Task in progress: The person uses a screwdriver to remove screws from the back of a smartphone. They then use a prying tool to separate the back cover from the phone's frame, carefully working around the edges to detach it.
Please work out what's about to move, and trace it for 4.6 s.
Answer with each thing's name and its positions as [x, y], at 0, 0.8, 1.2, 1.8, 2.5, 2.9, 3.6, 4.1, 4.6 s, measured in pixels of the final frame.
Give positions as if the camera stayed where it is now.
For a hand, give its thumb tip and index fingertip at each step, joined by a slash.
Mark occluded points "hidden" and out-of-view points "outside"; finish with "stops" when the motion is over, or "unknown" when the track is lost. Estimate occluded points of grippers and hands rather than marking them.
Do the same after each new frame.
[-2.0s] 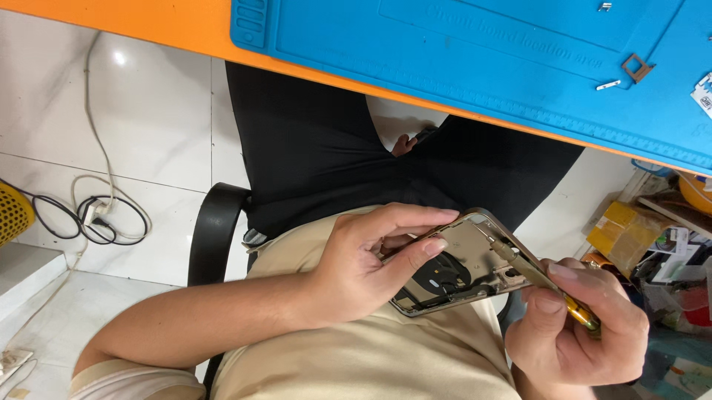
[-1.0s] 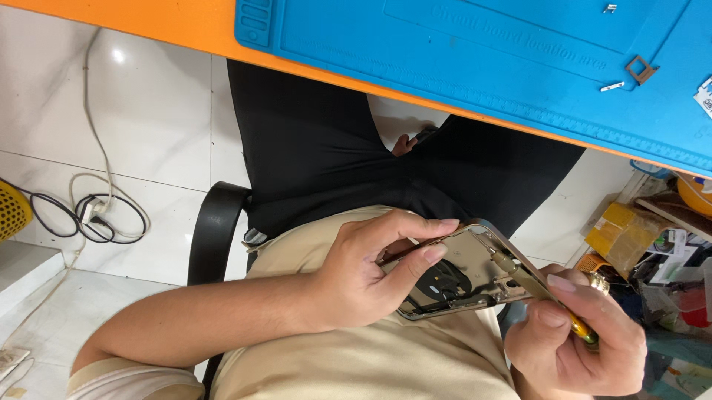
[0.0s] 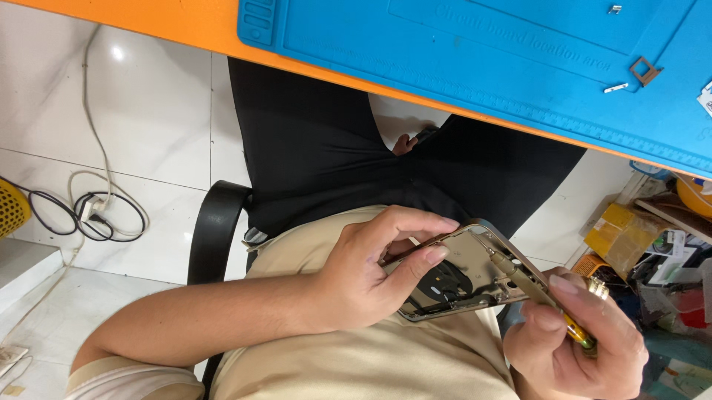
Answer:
gold smartphone back housing: [462, 273] [461, 274] [464, 280] [465, 282] [465, 280] [464, 281] [465, 281] [466, 284] [468, 287]
left hand: [440, 258]/[446, 229] [441, 260]/[453, 226] [442, 266]/[456, 232] [441, 270]/[453, 242] [440, 270]/[455, 246] [442, 270]/[454, 248] [444, 273]/[452, 245] [443, 275]/[450, 254] [444, 277]/[459, 252]
right hand: [554, 305]/[572, 293] [536, 311]/[571, 315] [537, 323]/[576, 331] [540, 320]/[579, 331] [536, 311]/[572, 314] [536, 307]/[576, 320] [526, 306]/[567, 331] [528, 311]/[567, 338] [530, 316]/[568, 342]

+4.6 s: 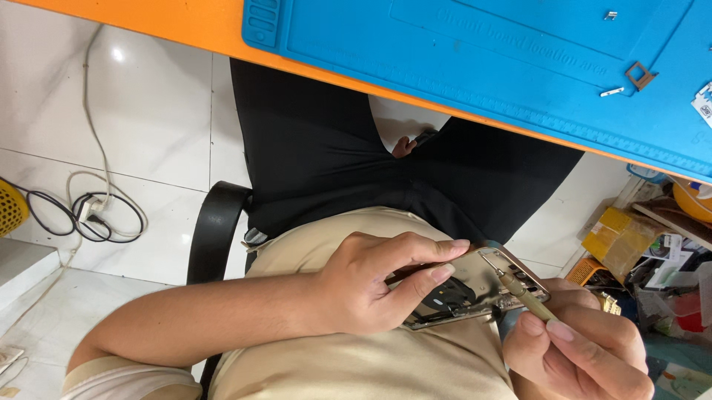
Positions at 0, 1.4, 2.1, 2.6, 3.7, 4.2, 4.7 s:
gold smartphone back housing: [466, 287] [465, 287] [463, 287] [462, 289] [463, 289] [463, 289] [430, 290]
left hand: [442, 277]/[457, 252] [437, 279]/[448, 252] [437, 279]/[448, 259] [438, 278]/[446, 259] [439, 283]/[439, 249] [440, 283]/[446, 250] [439, 279]/[427, 276]
right hand: [528, 316]/[566, 342] [547, 309]/[571, 290] [546, 313]/[549, 291] [539, 316]/[547, 298] [530, 324]/[564, 315] [519, 326]/[570, 329] [631, 382]/[599, 362]

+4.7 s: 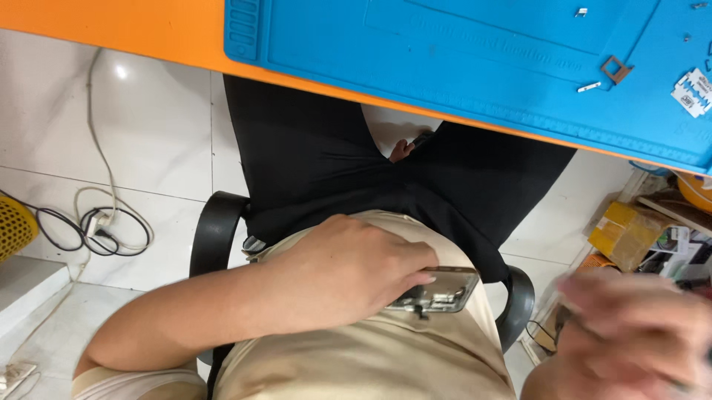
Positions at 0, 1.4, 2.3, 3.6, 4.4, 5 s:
gold smartphone back housing: [421, 291] [456, 302] [408, 271] [414, 267] [412, 256] [431, 263]
yellow precision screwdriver: hidden [522, 330] [536, 356] [540, 351] [506, 323] [583, 386]
left hand: [429, 280]/[417, 278] [406, 306]/[417, 316] [451, 315]/[453, 292] [458, 306]/[460, 283] [464, 294]/[457, 273] [482, 312]/[480, 285]
right hand: [620, 376]/[591, 357] [480, 315]/[476, 310] [500, 318]/[494, 306] [516, 309]/[523, 325] [507, 317]/[513, 303] [527, 330]/[528, 319]

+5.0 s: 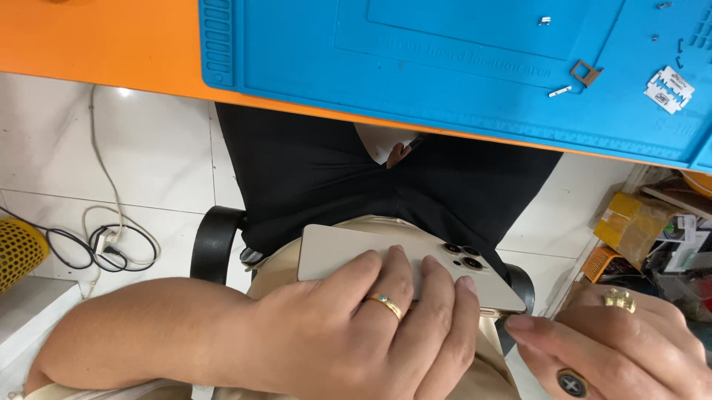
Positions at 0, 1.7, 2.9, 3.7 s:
gold smartphone back housing: [409, 267] [423, 183] [418, 160] [418, 161]
yellow precision screwdriver: [572, 383] [667, 289] [530, 177] [531, 175]
left hand: [459, 313]/[459, 286] [409, 164]/[427, 120] [407, 125]/[423, 100] [407, 125]/[423, 101]
right hand: [516, 329]/[515, 318] [648, 287]/[608, 284] [537, 178]/[552, 172] [538, 175]/[553, 179]

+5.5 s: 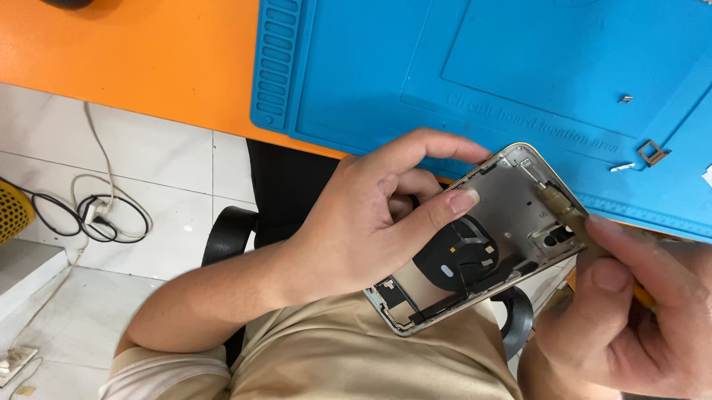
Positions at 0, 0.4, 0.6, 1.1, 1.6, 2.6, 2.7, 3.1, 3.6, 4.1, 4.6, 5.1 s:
gold smartphone back housing: [473, 238] [448, 303] [454, 316] [458, 338] [458, 348] [511, 353] [488, 348] [462, 329] [463, 327] [461, 335] [454, 336] [451, 332]
yellow precision screwdriver: [593, 239] [564, 336] [555, 368] [498, 357] [499, 371] [562, 364] [567, 351] [548, 306] [548, 305] [556, 331] [549, 329] [549, 330]
left hand: [473, 202]/[487, 169] [424, 287]/[450, 288] [401, 316]/[436, 307] [419, 339]/[435, 334] [412, 348]/[431, 343] [474, 368]/[514, 361] [471, 350]/[514, 352] [468, 324]/[498, 315] [463, 319]/[494, 304] [484, 348]/[497, 327] [478, 337]/[493, 325] [487, 327]/[491, 320]
right hand: [625, 262]/[606, 231] [591, 373]/[612, 379] [539, 354]/[524, 349] [507, 349]/[477, 349] [503, 362]/[479, 349] [529, 360]/[507, 338] [528, 345]/[515, 326] [509, 299]/[504, 297] [508, 296]/[504, 296] [516, 315]/[503, 309] stops

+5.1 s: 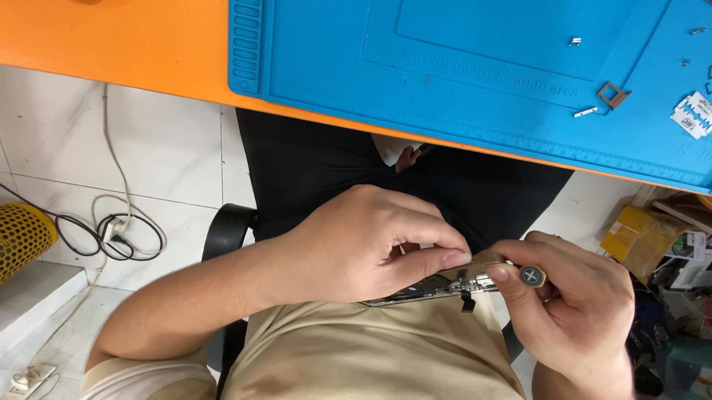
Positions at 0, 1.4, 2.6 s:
gold smartphone back housing: [434, 284] [451, 238] [446, 245]
yellow precision screwdriver: [533, 278] [600, 314] [522, 260]
left hand: [462, 266]/[469, 265] [435, 204]/[444, 174] [431, 210]/[446, 181]
right hand: [493, 264]/[491, 266] [618, 323]/[580, 302] [536, 281]/[550, 258]

